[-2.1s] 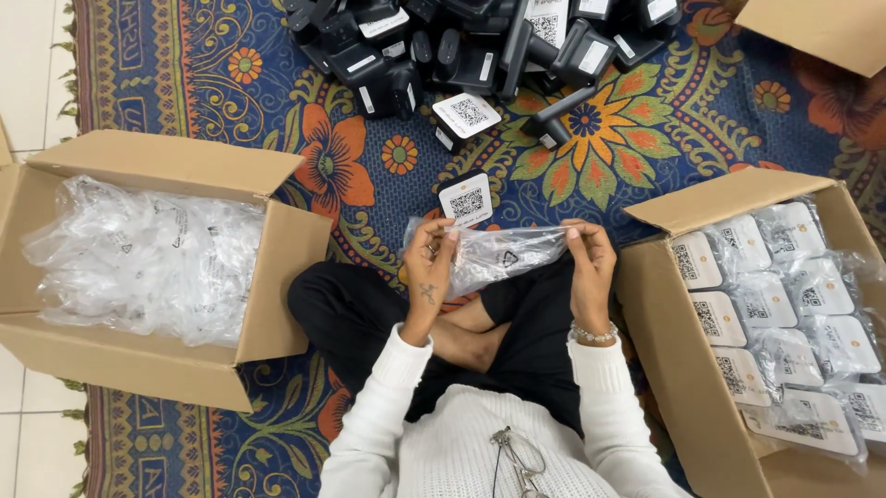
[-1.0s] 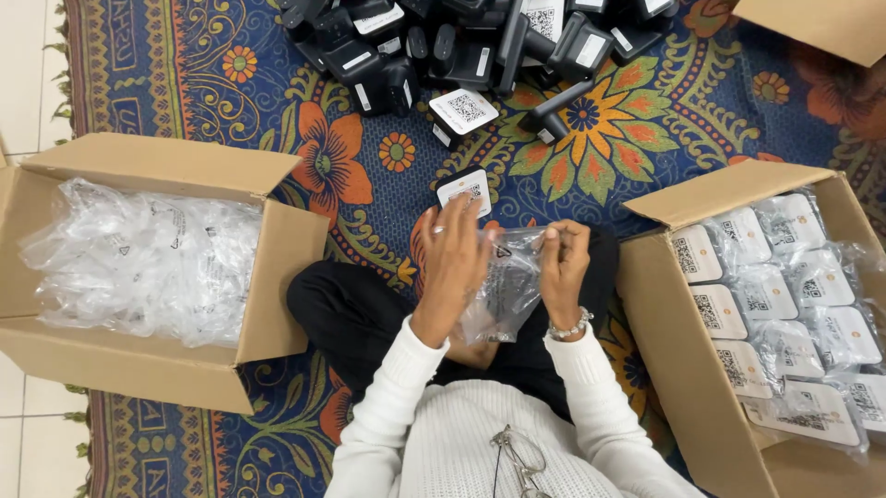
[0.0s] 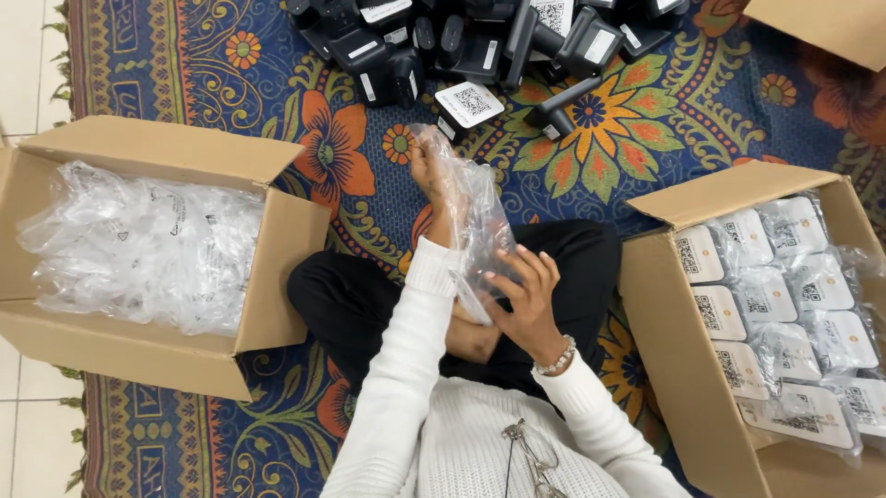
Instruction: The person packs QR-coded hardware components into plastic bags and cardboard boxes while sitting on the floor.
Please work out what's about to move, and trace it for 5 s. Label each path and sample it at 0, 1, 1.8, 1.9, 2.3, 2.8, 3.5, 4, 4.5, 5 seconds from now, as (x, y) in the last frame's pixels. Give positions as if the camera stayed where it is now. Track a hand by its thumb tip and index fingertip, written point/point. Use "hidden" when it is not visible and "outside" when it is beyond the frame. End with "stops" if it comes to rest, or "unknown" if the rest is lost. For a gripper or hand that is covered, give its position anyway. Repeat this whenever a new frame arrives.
clear plastic bag: (473, 228) (566, 257) (550, 261) (541, 264) (532, 258) (531, 281) (525, 286) (522, 285) (518, 292) (528, 279)
left hand: (427, 132)/(439, 139) (491, 220)/(493, 219) (495, 226)/(495, 201) (492, 219)/(495, 196) (488, 212)/(495, 190) (477, 234)/(472, 229) (465, 233)/(466, 241) stops
right hand: (482, 291)/(492, 274) (653, 234)/(654, 236) (599, 298)/(581, 289) (583, 318)/(574, 298) (560, 326)/(558, 317) (577, 336)/(575, 335) (587, 327)/(575, 317) (574, 296)/(586, 299) (571, 292)/(567, 291) (553, 280)/(563, 249)

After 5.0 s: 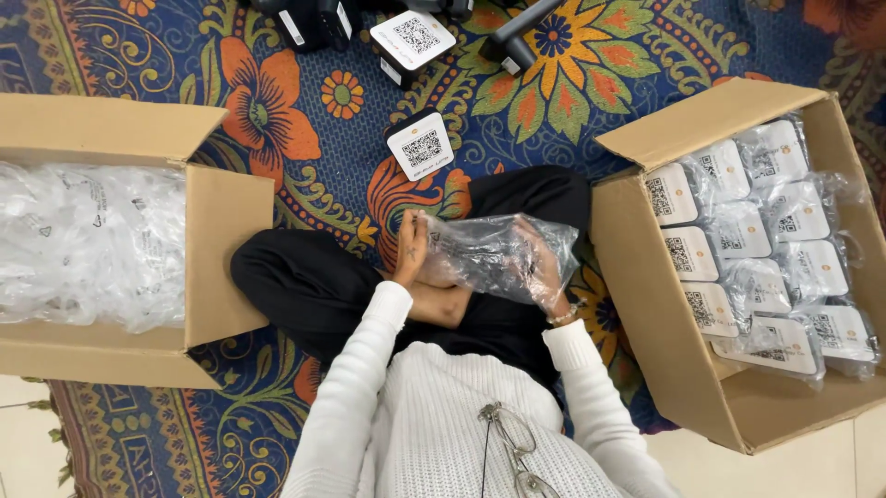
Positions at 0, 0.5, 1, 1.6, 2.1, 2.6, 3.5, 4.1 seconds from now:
clear plastic bag: (491, 256) (487, 234) (433, 235) (412, 235) (404, 225) (405, 212) (346, 192) (341, 178)
black QR code stand with white face: (421, 147) (421, 147) (421, 147) (421, 147) (421, 147) (421, 147) (439, 150) (439, 146)
left hand: (422, 214)/(422, 216) (411, 211)/(422, 225) (341, 208)/(347, 213) (313, 220)/(321, 216) (300, 218)/(307, 213) (276, 207)/(279, 206) (394, 181)/(382, 152) (383, 190)/(375, 159)
right hand: (515, 260)/(525, 223) (509, 283)/(523, 207) (493, 302)/(492, 208) (475, 270)/(487, 189) (485, 238)/(480, 196) (485, 227)/(479, 177) (426, 188)/(419, 162) (432, 153)/(429, 129)

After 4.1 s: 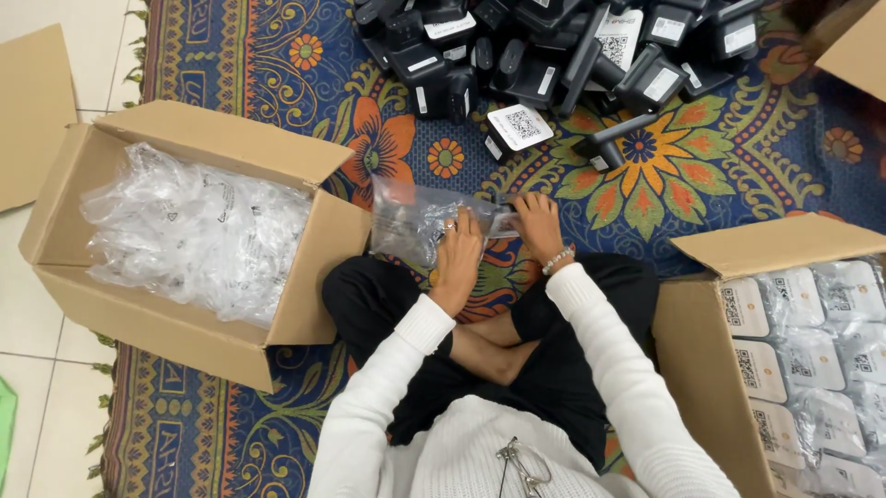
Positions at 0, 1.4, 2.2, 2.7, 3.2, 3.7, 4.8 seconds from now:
clear plastic bag: (429, 224) (469, 232) (506, 277) (500, 270) (497, 262) (499, 269) (501, 251)
black QR code stand with white face: (509, 219) (548, 272) (500, 269) (497, 259) (494, 250) stops
left hand: (464, 241)/(466, 214) (504, 284)/(524, 238) (553, 334)/(577, 303) (539, 318)/(548, 308) (518, 292)/(528, 281) (474, 286)/(476, 275) (466, 246)/(462, 244)
right hand: (509, 222)/(512, 202) (581, 270)/(566, 262) (525, 301)/(525, 278) (506, 282)/(514, 258) (518, 264)/(509, 256) (536, 304)/(532, 273) (533, 253)/(545, 253)

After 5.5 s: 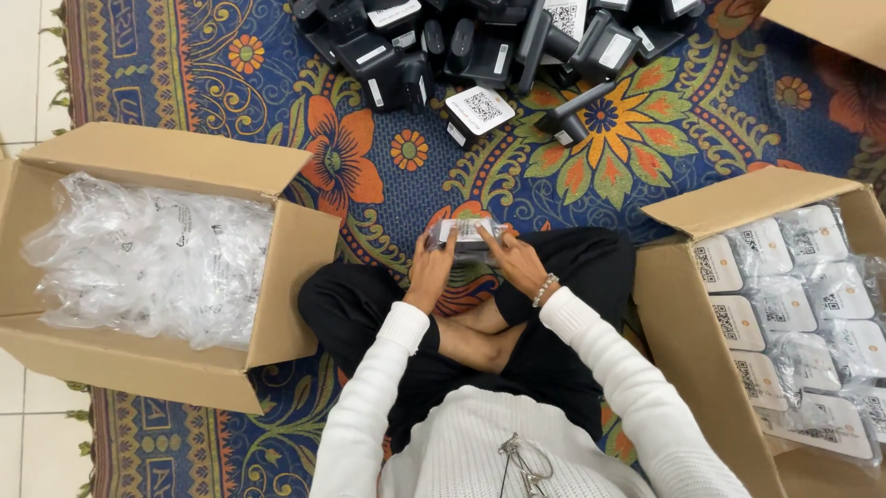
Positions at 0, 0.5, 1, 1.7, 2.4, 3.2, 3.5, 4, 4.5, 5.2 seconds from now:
clear plastic bag: (467, 237) (474, 232) (622, 229) outside (843, 434) outside stops
black QR code stand with white face: (467, 237) (474, 232) (624, 232) outside (841, 434) outside stops
black QR code stand with white face: (678, 6) (678, 6) (678, 6) (678, 6) (678, 6) (678, 6) (678, 6) outside (644, 156) (523, 239)
left hand: (443, 257)/(454, 226) (456, 242)/(440, 235) (567, 257)/(528, 218) (617, 358)/(639, 332) (625, 364)/(643, 339) (536, 263)/(523, 234) (546, 249)/(539, 216) (537, 254)/(539, 223) (543, 240)/(540, 216) (511, 240)/(513, 218)
right hand: (498, 256)/(478, 225) (480, 255)/(491, 243) (594, 259)/(610, 247) (864, 435)/outside (774, 400)/(821, 387) (634, 174)/(649, 155) (666, 60)/(693, 36) (665, 15)/outside (616, 175)/(666, 180) (521, 260)/(530, 247)

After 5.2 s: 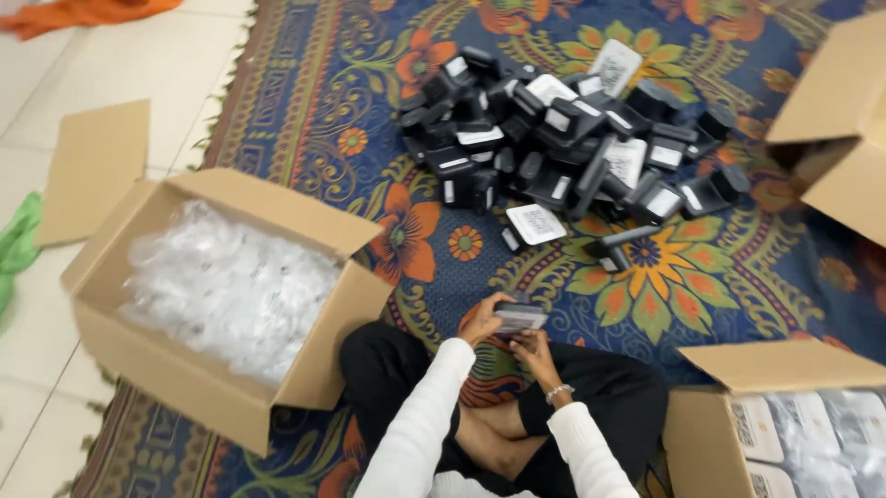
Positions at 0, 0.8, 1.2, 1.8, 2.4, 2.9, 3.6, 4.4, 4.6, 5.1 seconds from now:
black QR code stand with white face: (519, 318) (524, 284) stops
clear plastic bag: hidden hidden hidden (438, 250) (591, 310) (547, 341) (575, 356) (598, 376) (601, 371) (601, 369)
left hand: (508, 317)/(514, 298) (314, 263)/(312, 250) (234, 283)/(201, 265) (377, 256)/(398, 235) (521, 272)/(530, 275) (578, 307)/(578, 299) (587, 333)/(582, 330) (609, 377)/(613, 366) (612, 395)/(606, 374) (577, 354)/(574, 349)
right hand: (514, 340)/(525, 330) (501, 372)/(507, 365) (504, 363)/(509, 360) (507, 339)/(501, 319) (639, 368)/(636, 366) (625, 360)/(630, 346) (666, 340)/(667, 339) (682, 331)/(687, 330) (683, 328)/(688, 329) (687, 335)/(690, 336)

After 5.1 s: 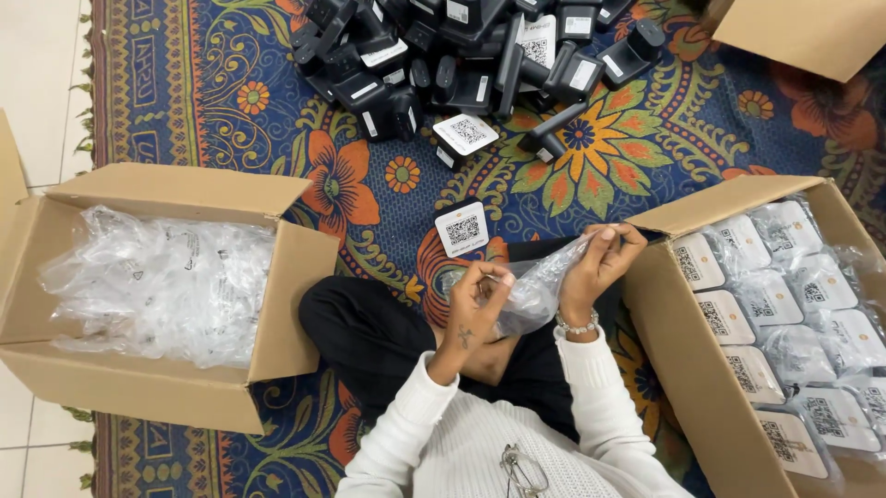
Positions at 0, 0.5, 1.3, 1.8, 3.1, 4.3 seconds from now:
clear plastic bag: (537, 288) (531, 286) (494, 280) (438, 234) (509, 277) (544, 274)
left hand: (510, 280)/(507, 276) (501, 278)/(506, 271) (518, 231)/(513, 223) (429, 171)/(437, 170) (410, 230)/(413, 226) (469, 220)/(470, 198)
right hand: (608, 229)/(612, 229) (601, 219)/(604, 220) (542, 220)/(546, 219) (512, 272)/(495, 230) (614, 256)/(626, 253) (639, 335)/(617, 287)

